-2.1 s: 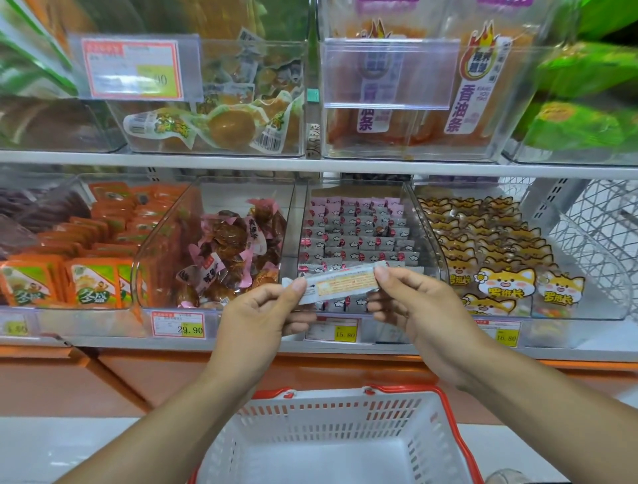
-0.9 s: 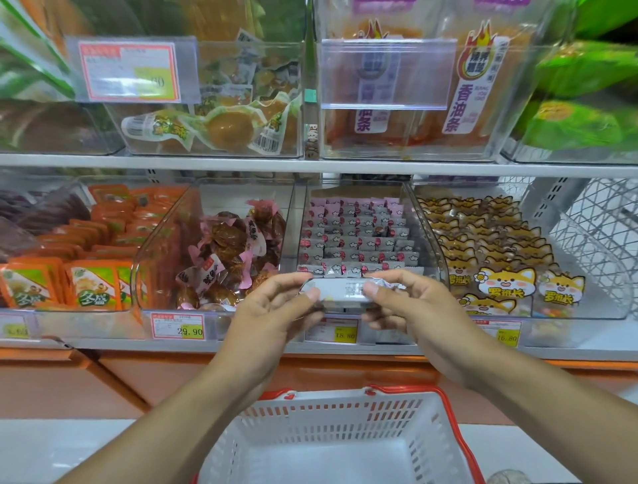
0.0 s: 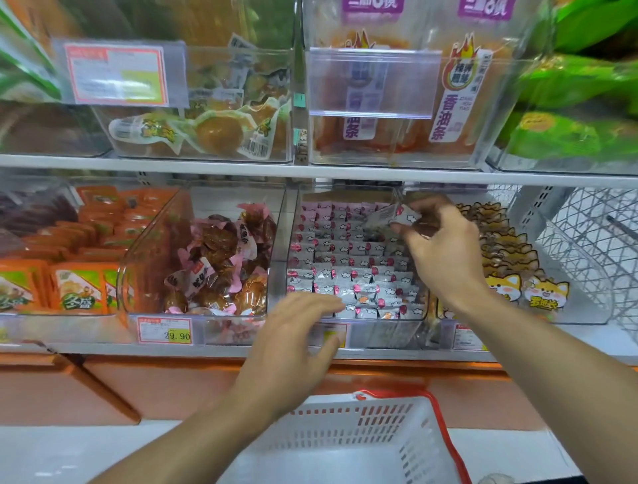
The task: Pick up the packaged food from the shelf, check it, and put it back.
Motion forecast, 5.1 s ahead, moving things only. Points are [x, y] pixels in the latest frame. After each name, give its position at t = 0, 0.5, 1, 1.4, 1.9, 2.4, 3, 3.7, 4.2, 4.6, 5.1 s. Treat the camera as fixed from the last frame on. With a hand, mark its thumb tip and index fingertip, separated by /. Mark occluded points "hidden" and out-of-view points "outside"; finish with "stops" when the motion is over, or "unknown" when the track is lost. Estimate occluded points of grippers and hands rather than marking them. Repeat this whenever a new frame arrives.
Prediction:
small silver cartoon snack packet: hidden hidden hidden [364, 209] [334, 281] [341, 255] [325, 278] [337, 295] [336, 298] [336, 297] [340, 275]
left hand: [346, 333]/[346, 303] [355, 342]/[351, 284] [354, 345]/[351, 286] [350, 347]/[348, 287] [320, 314]/[302, 266] [306, 242]/[298, 247] [276, 282]/[275, 292] [314, 306]/[306, 283] [296, 292]/[301, 293] [301, 298]/[301, 291] [301, 285]/[304, 293]
right hand: [397, 225]/[409, 209] [396, 245]/[379, 235] [370, 233]/[359, 229] [381, 198]/[378, 196] [373, 248]/[372, 250] [387, 251]/[377, 254] [372, 269]/[363, 270] [369, 296]/[362, 290] [350, 324]/[349, 278] [371, 289]/[355, 288] [371, 262]/[361, 254]

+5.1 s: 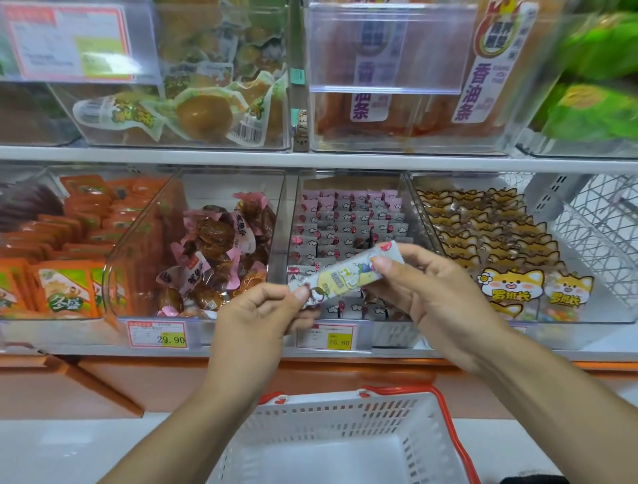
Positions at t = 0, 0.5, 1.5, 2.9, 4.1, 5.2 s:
small silver cartoon snack packet: [346, 275] [376, 199] hidden hidden hidden hidden
small silver cartoon snack packet: hidden hidden hidden [320, 310] [339, 327] [346, 302]
left hand: [302, 288]/[306, 295] [347, 326]/[352, 292] [354, 343]/[359, 310] [263, 303]/[272, 322] [296, 310]/[289, 338] [298, 307]/[293, 316]
right hand: [381, 262]/[369, 252] [384, 207]/[387, 190] [364, 220]/[346, 209] [371, 306]/[364, 303] [350, 358]/[345, 310] [397, 285]/[383, 281]

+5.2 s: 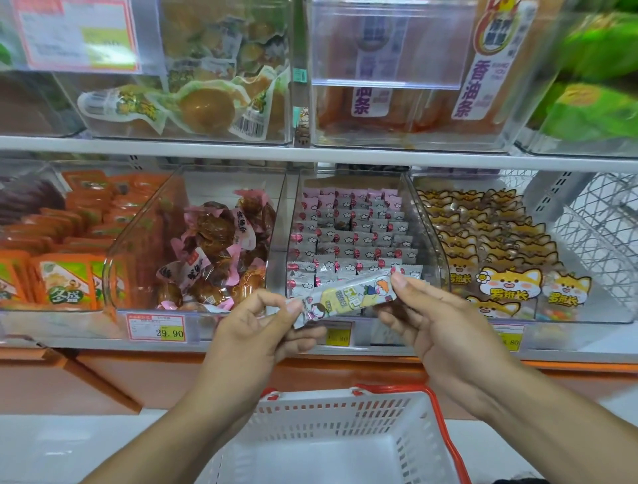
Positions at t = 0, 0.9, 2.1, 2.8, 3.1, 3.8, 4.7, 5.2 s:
small silver cartoon snack packet: [345, 296] [351, 212] hidden hidden hidden hidden hidden hidden
small silver cartoon snack packet: hidden hidden hidden [353, 187] [324, 261] [312, 304] [305, 294] [319, 302]
left hand: [297, 300]/[291, 310] [360, 343]/[358, 287] [356, 349]/[360, 294] [344, 316]/[343, 272] [296, 289]/[284, 262] [264, 304]/[266, 298] [255, 290]/[260, 290] [279, 285]/[287, 305]
right hand: [395, 280]/[382, 277] [370, 212]/[362, 209] [353, 211]/[331, 200] [378, 187]/[376, 182] [365, 261]/[360, 255] [360, 293]/[344, 293] [354, 288]/[347, 279] [336, 321]/[342, 279]

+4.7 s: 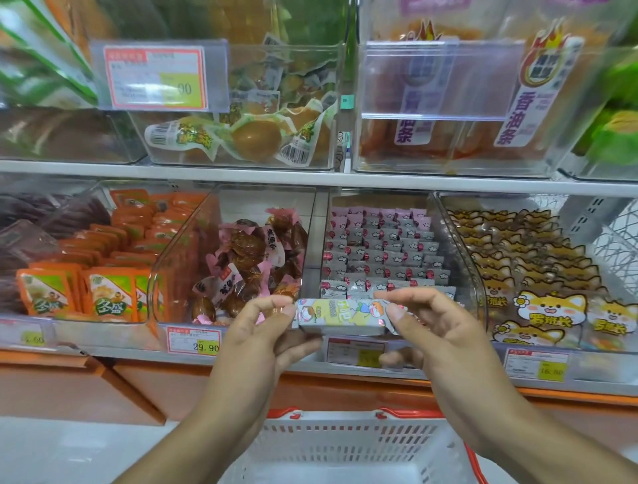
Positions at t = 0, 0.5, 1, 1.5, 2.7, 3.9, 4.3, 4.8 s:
small silver cartoon snack packet: [342, 314] [357, 322] [359, 327] [363, 311] [382, 257] hidden hidden hidden
small silver cartoon snack packet: hidden hidden hidden hidden hidden hidden [361, 209] [358, 299]
left hand: [292, 308]/[296, 309] [318, 304]/[322, 325] [347, 340]/[342, 311] [335, 326]/[322, 315] [330, 323]/[332, 321] [369, 358]/[377, 323] [365, 350]/[371, 310] [306, 318]/[308, 305]
right hand: [393, 310]/[385, 301] [375, 343]/[381, 300] [394, 305]/[378, 325] [384, 302]/[385, 297] [419, 251]/[417, 248] [342, 242]/[334, 235] [392, 193]/[387, 190] [399, 287]/[392, 284]

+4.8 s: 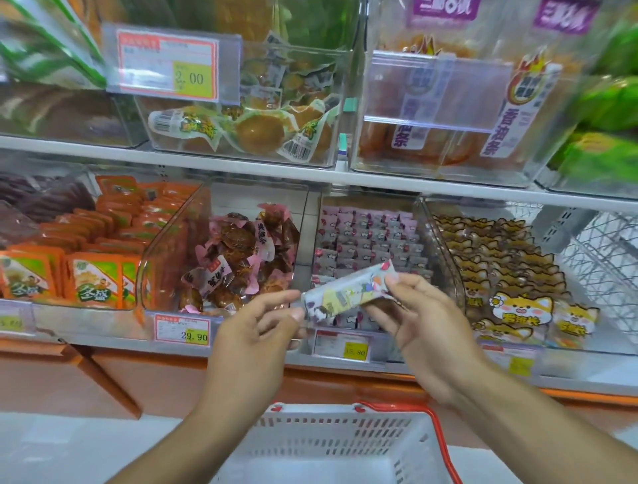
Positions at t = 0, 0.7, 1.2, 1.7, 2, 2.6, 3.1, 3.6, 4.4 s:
small silver cartoon snack packet: [348, 292] [339, 308] [337, 311] [338, 313] [340, 310] [351, 318] [350, 307] [350, 296] hidden
left hand: [297, 309]/[300, 296] [290, 311]/[300, 306] [287, 311]/[286, 315] [283, 314]/[294, 289] [302, 328]/[309, 293] [307, 310]/[314, 312] [312, 321]/[313, 307] [305, 307]/[314, 300] [368, 355]/[361, 297]
right hand: [387, 283]/[380, 280] [384, 298]/[378, 296] [384, 295]/[373, 292] [357, 326]/[358, 292] [373, 308]/[367, 292] [354, 345]/[352, 292] [383, 290]/[362, 307] [380, 288]/[363, 286] [328, 238]/[323, 239]

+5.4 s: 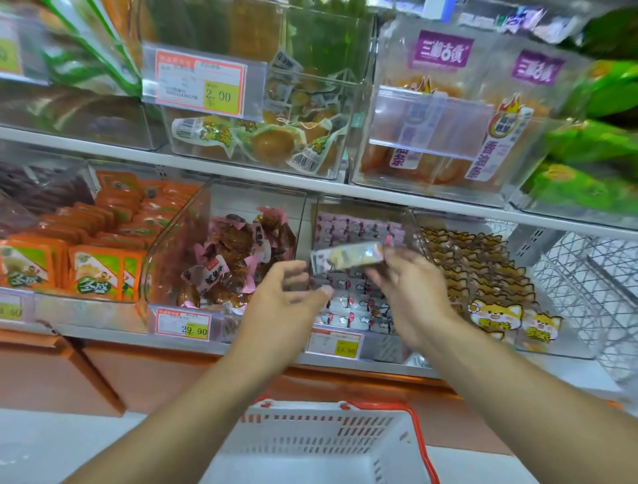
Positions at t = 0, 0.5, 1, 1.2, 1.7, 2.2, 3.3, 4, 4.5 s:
small silver cartoon snack packet: [348, 256] [354, 298] [350, 303] [346, 302] [344, 312] [344, 302] [346, 298] [343, 219] hidden
left hand: [329, 285]/[314, 265] [318, 293]/[317, 293] [315, 297]/[304, 307] [307, 288]/[300, 298] [329, 302]/[320, 286] [318, 298]/[306, 298] [318, 302]/[317, 295] [351, 327]/[358, 293] [357, 339]/[365, 308]
right hand: [383, 254]/[378, 250] [392, 300]/[381, 294] [384, 301]/[374, 282] [380, 307]/[371, 289] [377, 314]/[369, 283] [379, 301]/[371, 288] [371, 294]/[357, 291] [346, 226]/[357, 215] [339, 242]/[323, 236]

